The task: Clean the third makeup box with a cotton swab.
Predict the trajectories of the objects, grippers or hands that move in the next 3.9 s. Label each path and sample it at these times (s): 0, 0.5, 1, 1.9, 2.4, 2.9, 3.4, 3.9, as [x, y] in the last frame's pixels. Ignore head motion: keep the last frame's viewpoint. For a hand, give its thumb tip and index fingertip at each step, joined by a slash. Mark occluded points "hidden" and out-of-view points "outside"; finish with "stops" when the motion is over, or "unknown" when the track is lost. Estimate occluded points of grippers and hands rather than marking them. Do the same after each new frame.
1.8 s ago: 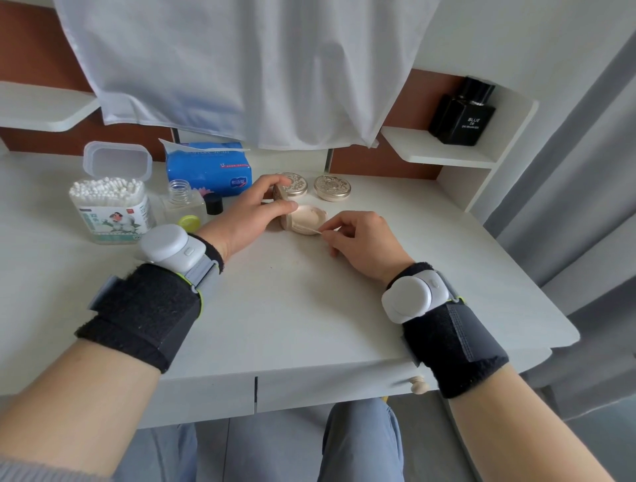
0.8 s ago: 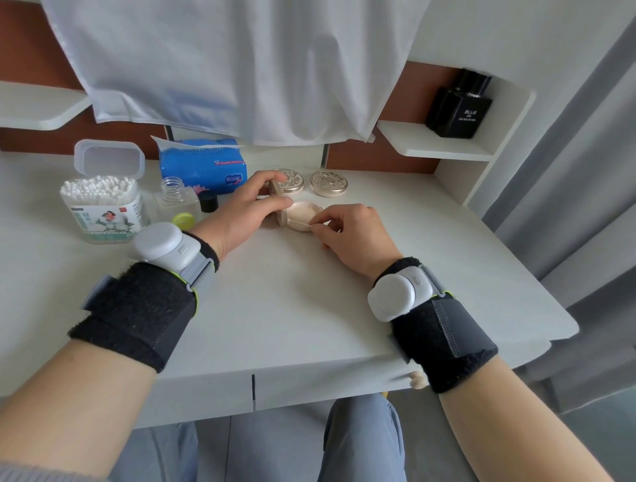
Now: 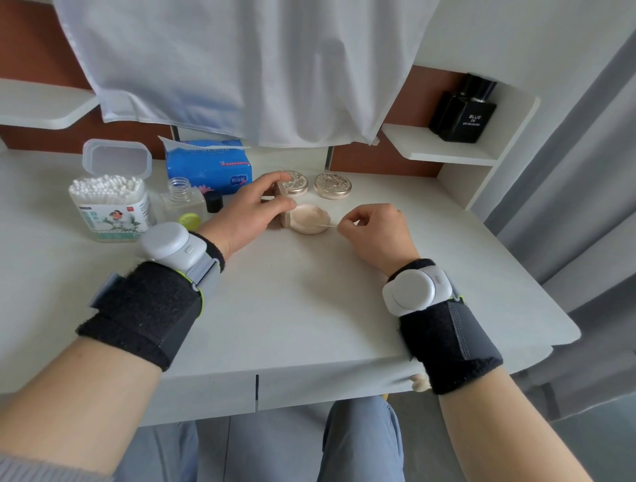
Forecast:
open powder compact with mirror lid: [301, 215] [300, 215] [300, 216] [300, 217] [290, 223] stops
cotton swab: [331, 226] [344, 220] [341, 221] [316, 212] [350, 203] [332, 218] [341, 214] [333, 219]
left hand: [295, 197]/[297, 171] [293, 197]/[295, 171] [293, 196]/[295, 170] [294, 198]/[299, 172] [276, 180]/[297, 178] [282, 163]/[302, 181] stops
right hand: [341, 221]/[339, 228] [357, 216]/[353, 224] [352, 220]/[350, 230] [330, 213]/[323, 217] [357, 196]/[343, 200] [339, 201]/[327, 218] [348, 199]/[337, 215] [338, 204]/[328, 221]

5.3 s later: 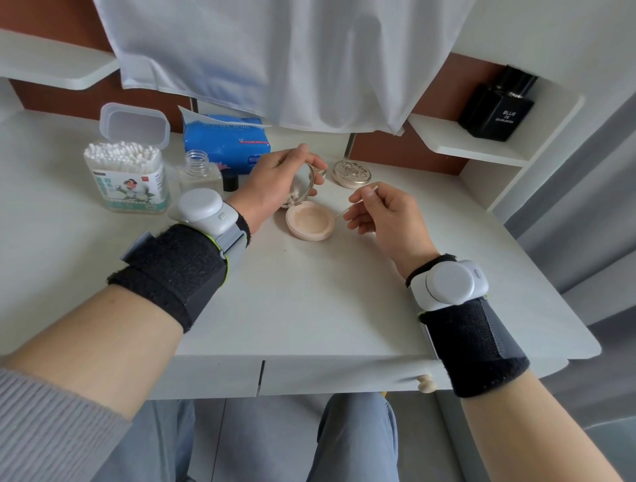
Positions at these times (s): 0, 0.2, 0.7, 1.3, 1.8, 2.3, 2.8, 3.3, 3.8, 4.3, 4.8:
open powder compact with mirror lid: [307, 209] [308, 209] [311, 211] [311, 211] [312, 207] [317, 213] [307, 219] [302, 223] hidden hidden hidden
cotton swab: [359, 202] [358, 200] [342, 195] [350, 195] [347, 190] [362, 201] [374, 181] [307, 139] [200, 130] [201, 140] [199, 108]
left hand: [304, 143]/[324, 168] [305, 145]/[324, 169] [307, 143]/[328, 167] [309, 144]/[330, 169] [301, 139]/[319, 167] [309, 153]/[312, 170] [296, 167]/[301, 183] [300, 196]/[298, 181] [270, 207]/[276, 190] [254, 212]/[254, 199] [280, 199]/[283, 196]
right hand: [366, 191]/[352, 204] [366, 190]/[351, 202] [351, 185]/[335, 194] [357, 183]/[342, 194] [358, 181]/[342, 186] [363, 180]/[359, 180] [366, 181]/[347, 187] [296, 147]/[288, 150] [197, 131]/[209, 157] [198, 143]/[218, 165] [212, 106]/[219, 131]

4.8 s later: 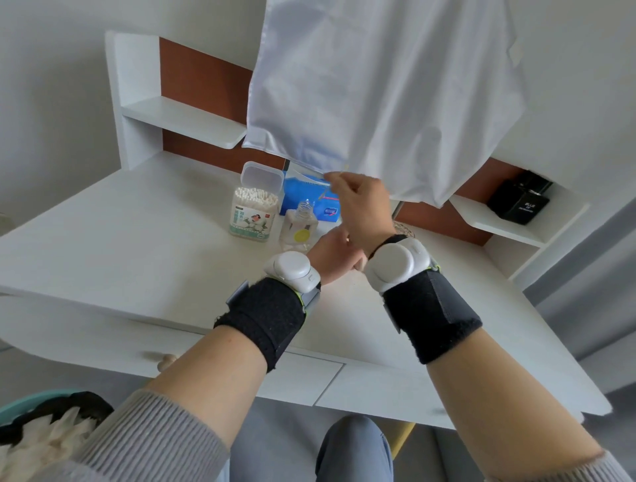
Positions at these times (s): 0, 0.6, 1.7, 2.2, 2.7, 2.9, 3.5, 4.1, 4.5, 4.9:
open powder compact with mirror lid: hidden [372, 262] [350, 258] [347, 255] [354, 260] stops
cotton swab: [320, 176] [399, 253] [366, 242] [348, 230] [378, 259] [376, 262] [377, 247] [369, 250] stops
left hand: [356, 244]/[363, 243] [366, 251]/[359, 235] [363, 274]/[345, 233] [362, 278]/[354, 239] [363, 279]/[342, 226] [363, 278]/[343, 226] [361, 276]/[349, 226] [361, 277]/[351, 229] stops
right hand: [332, 176]/[327, 192] [411, 246]/[395, 249] [366, 239]/[358, 244] [349, 230]/[349, 233] [377, 260]/[377, 263] [381, 258]/[380, 262] [377, 246]/[376, 247] [371, 247]/[366, 251] [375, 244]/[370, 250] [372, 242]/[367, 246]

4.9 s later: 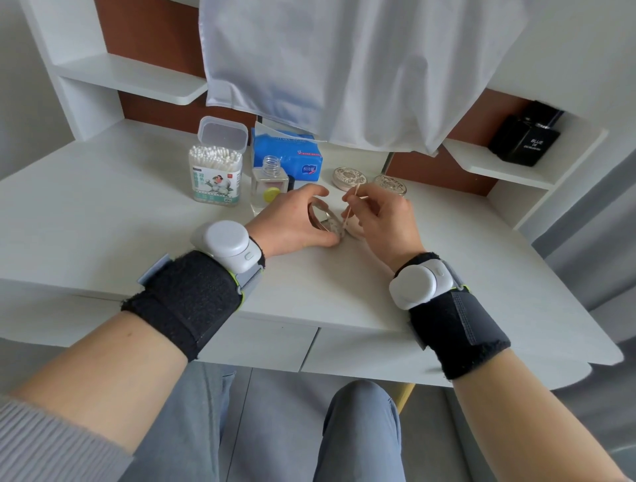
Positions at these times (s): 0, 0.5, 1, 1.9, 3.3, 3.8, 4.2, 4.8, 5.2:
cotton swab: [350, 206] [355, 203] [354, 199] [347, 207] [357, 199] [354, 201] [349, 206] [347, 210] [374, 204]
right hand: [351, 196]/[345, 201] [356, 196]/[349, 202] [355, 194]/[347, 196] [347, 204]/[341, 203] [359, 194]/[350, 194] [357, 196]/[348, 195] [350, 203]/[341, 203] [349, 205]/[341, 209] [382, 192]/[371, 189]

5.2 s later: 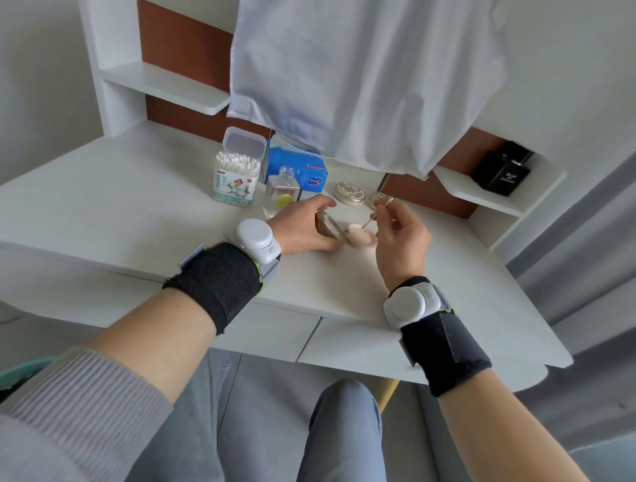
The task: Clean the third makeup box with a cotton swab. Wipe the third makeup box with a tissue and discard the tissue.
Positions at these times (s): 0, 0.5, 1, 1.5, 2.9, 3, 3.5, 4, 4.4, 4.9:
cotton swab: [374, 217] [261, 216] outside hidden hidden hidden hidden hidden hidden hidden
white tissue: [296, 147] [296, 147] [296, 147] [296, 147] [296, 147] [296, 147] [295, 154] [305, 112] [325, 80] [388, 135]
blue tissue pack: [298, 168] [298, 168] [298, 168] [298, 168] [298, 168] [298, 168] [298, 168] [299, 153] [300, 164] [300, 164]
left hand: [343, 244]/[336, 202] [247, 216]/[256, 211] outside outside [330, 217]/[333, 211] [333, 219]/[333, 218] [331, 215]/[332, 218] [330, 214]/[333, 219] [332, 212]/[335, 206] [367, 145]/[348, 160]
right hand: [382, 207]/[372, 204] [266, 205]/[260, 213] outside [0, 231]/outside [363, 182]/[358, 182] [338, 165]/[337, 158] [303, 172]/[294, 139] [327, 91]/[321, 92] [368, 64]/[357, 73] [421, 122]/[416, 127]

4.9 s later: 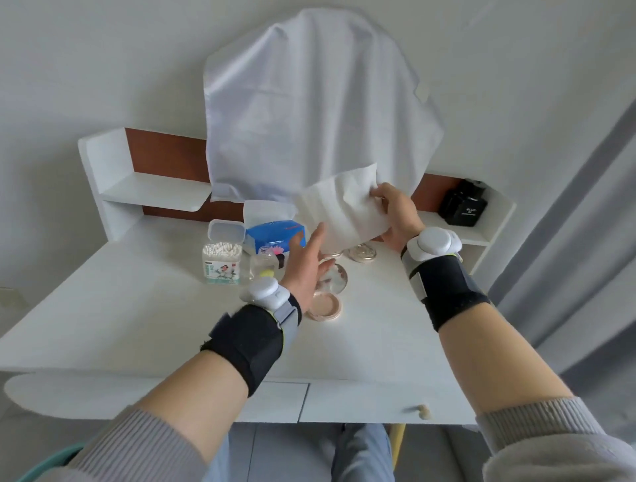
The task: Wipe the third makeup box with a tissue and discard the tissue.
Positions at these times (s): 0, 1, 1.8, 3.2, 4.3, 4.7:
white tissue: [343, 209] [344, 252] [352, 267] [335, 264] [333, 268] [361, 261]
left hand: [325, 222]/[315, 229] [335, 237]/[344, 244] [327, 263]/[341, 261] [333, 266]/[335, 259] [331, 274]/[318, 262] [320, 270]/[318, 259]
right hand: [369, 194]/[365, 198] [354, 252]/[356, 254] [368, 263]/[368, 264] [343, 267]/[346, 264] [335, 272]/[340, 256] [363, 259]/[364, 256]

